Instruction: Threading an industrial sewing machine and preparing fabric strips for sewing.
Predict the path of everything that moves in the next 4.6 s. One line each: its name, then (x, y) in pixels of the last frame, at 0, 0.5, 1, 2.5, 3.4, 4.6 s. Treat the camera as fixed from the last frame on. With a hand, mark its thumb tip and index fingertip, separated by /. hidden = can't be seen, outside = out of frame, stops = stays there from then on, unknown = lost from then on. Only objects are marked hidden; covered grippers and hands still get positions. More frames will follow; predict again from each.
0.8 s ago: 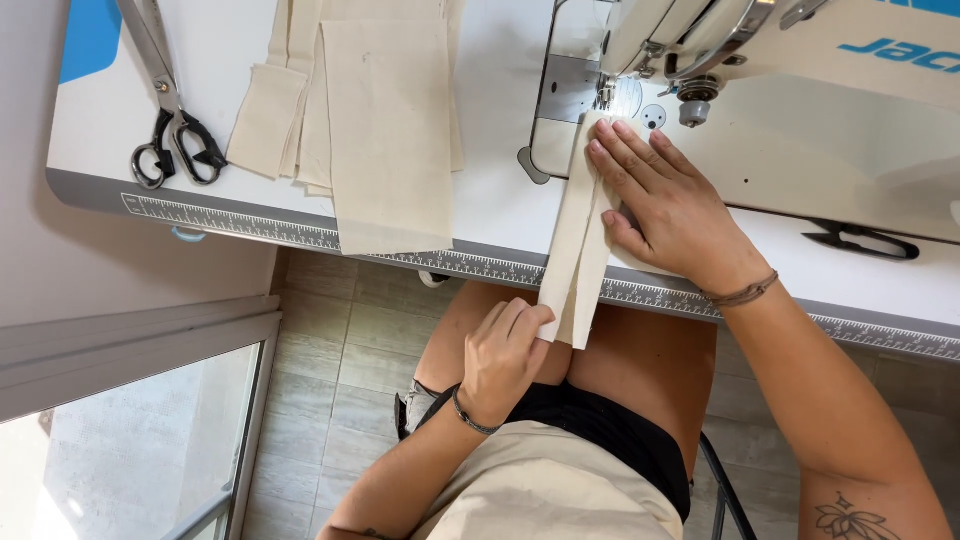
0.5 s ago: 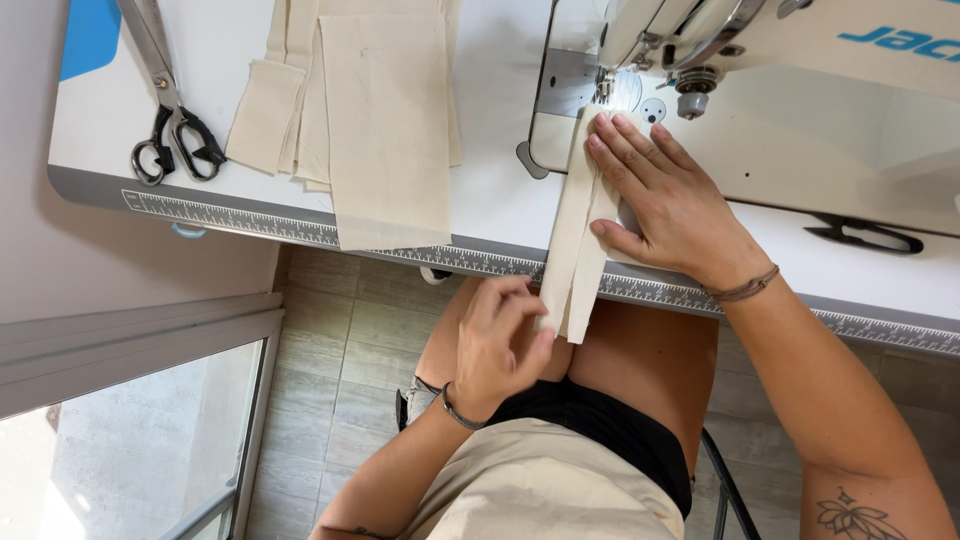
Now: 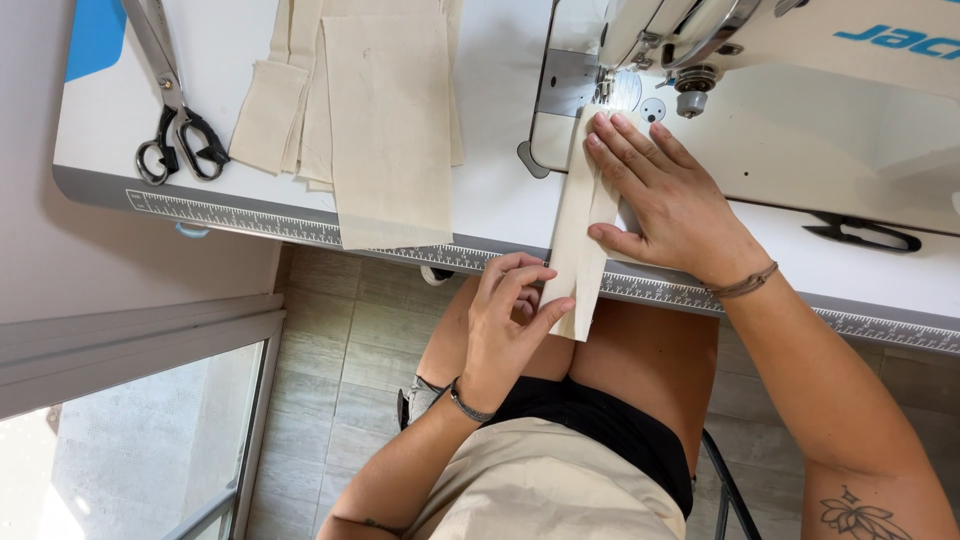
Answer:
folded cream fabric strip: (579, 224) (574, 224) (570, 219) (567, 221) (542, 240) (544, 231)
left hand: (568, 297)/(551, 275) (572, 234)/(573, 219) (587, 208)/(584, 185) (601, 198)/(605, 157) (571, 218)/(572, 186) (577, 207)/(583, 164)
right hand: (587, 232)/(586, 142) (577, 232)/(575, 140) (573, 235)/(577, 121) (596, 268)/(590, 243) (579, 140)/(607, 95) (603, 148)/(603, 103)

